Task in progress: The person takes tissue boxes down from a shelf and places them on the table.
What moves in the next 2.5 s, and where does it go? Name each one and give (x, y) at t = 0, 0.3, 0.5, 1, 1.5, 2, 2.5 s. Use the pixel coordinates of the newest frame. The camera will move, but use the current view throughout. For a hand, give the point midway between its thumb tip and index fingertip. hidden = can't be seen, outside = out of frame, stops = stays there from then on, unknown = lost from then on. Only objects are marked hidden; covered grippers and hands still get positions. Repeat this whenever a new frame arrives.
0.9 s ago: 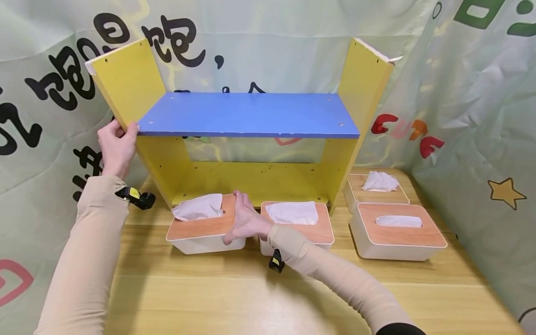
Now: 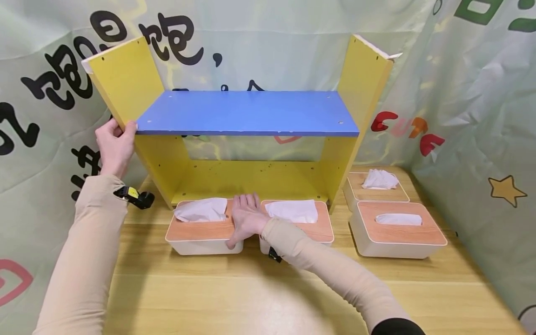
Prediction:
right hand: (235, 224) (236, 222) (237, 222) (237, 221) (237, 222) (236, 221) (242, 213)

